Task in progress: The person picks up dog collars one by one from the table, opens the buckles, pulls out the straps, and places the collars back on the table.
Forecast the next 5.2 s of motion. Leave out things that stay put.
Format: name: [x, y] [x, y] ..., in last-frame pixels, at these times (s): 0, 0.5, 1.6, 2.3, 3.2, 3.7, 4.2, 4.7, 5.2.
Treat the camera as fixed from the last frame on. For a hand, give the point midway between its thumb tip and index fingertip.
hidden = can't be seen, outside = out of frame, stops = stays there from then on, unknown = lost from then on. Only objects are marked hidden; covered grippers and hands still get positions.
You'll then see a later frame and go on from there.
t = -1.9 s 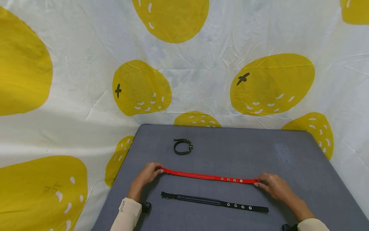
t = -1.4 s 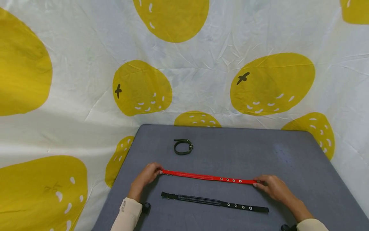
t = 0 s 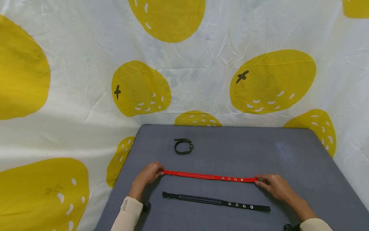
dark green dog collar: [184, 146] [184, 146] [184, 149] [188, 150] [209, 157] [210, 160] [209, 160] [210, 166] [209, 169]
left hand: [166, 174] [167, 169] [186, 158] [189, 159] [208, 168] [209, 170] [208, 170] [213, 163] [217, 166]
right hand: [260, 183] [261, 177] [250, 181] [239, 177] [223, 157] [224, 159] [222, 158] [219, 163] [218, 167]

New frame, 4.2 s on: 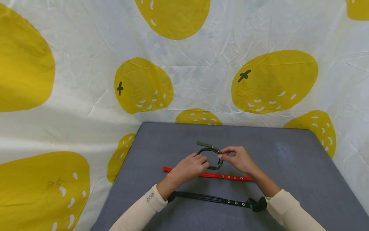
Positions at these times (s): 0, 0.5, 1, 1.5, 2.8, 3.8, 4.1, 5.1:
dark green dog collar: [210, 157] [211, 163] stops
left hand: [209, 168] [214, 160] [218, 163] [217, 161] stops
right hand: [223, 156] [220, 161] [219, 165] [219, 163] [221, 161] [221, 161] [224, 159] [225, 157]

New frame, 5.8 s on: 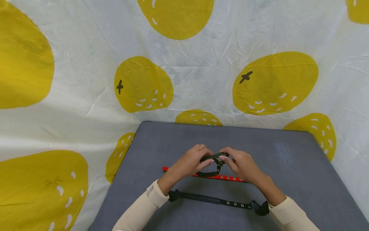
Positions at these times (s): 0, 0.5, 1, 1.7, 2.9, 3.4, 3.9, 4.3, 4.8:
dark green dog collar: [211, 165] [213, 169] [213, 170] [218, 164] [219, 165] [221, 164] stops
left hand: [217, 161] [218, 167] [219, 166] [221, 163] [220, 162] [223, 165] [221, 167] [221, 164] [217, 161]
right hand: [223, 159] [222, 164] [224, 164] [230, 163] [229, 166] [227, 165] [224, 167] [224, 166] [223, 164]

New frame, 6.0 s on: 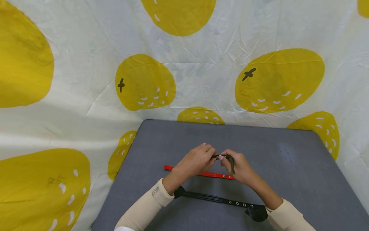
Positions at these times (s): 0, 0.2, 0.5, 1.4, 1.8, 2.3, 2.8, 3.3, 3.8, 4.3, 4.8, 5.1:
dark green dog collar: [219, 157] [219, 156] [218, 158] [212, 155] [211, 158] [210, 158] stops

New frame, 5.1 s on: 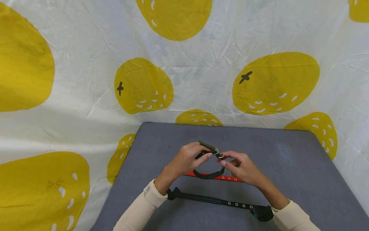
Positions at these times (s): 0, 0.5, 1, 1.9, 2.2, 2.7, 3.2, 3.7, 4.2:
dark green dog collar: [209, 162] [209, 163] [208, 162] [208, 163] [209, 165] [209, 165] [211, 167] [213, 169] [213, 170]

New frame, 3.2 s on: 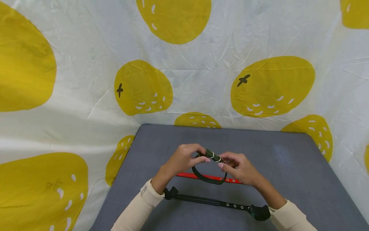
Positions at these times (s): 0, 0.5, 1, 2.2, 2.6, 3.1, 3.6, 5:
dark green dog collar: [210, 167] [212, 170] [212, 171] [213, 173] [213, 177] [211, 177] [211, 176] [215, 166]
left hand: [211, 161] [211, 159] [213, 161] [211, 162] [214, 165] [215, 168] [214, 166] [198, 150]
right hand: [223, 166] [222, 167] [222, 166] [222, 166] [220, 167] [218, 166] [218, 165] [243, 153]

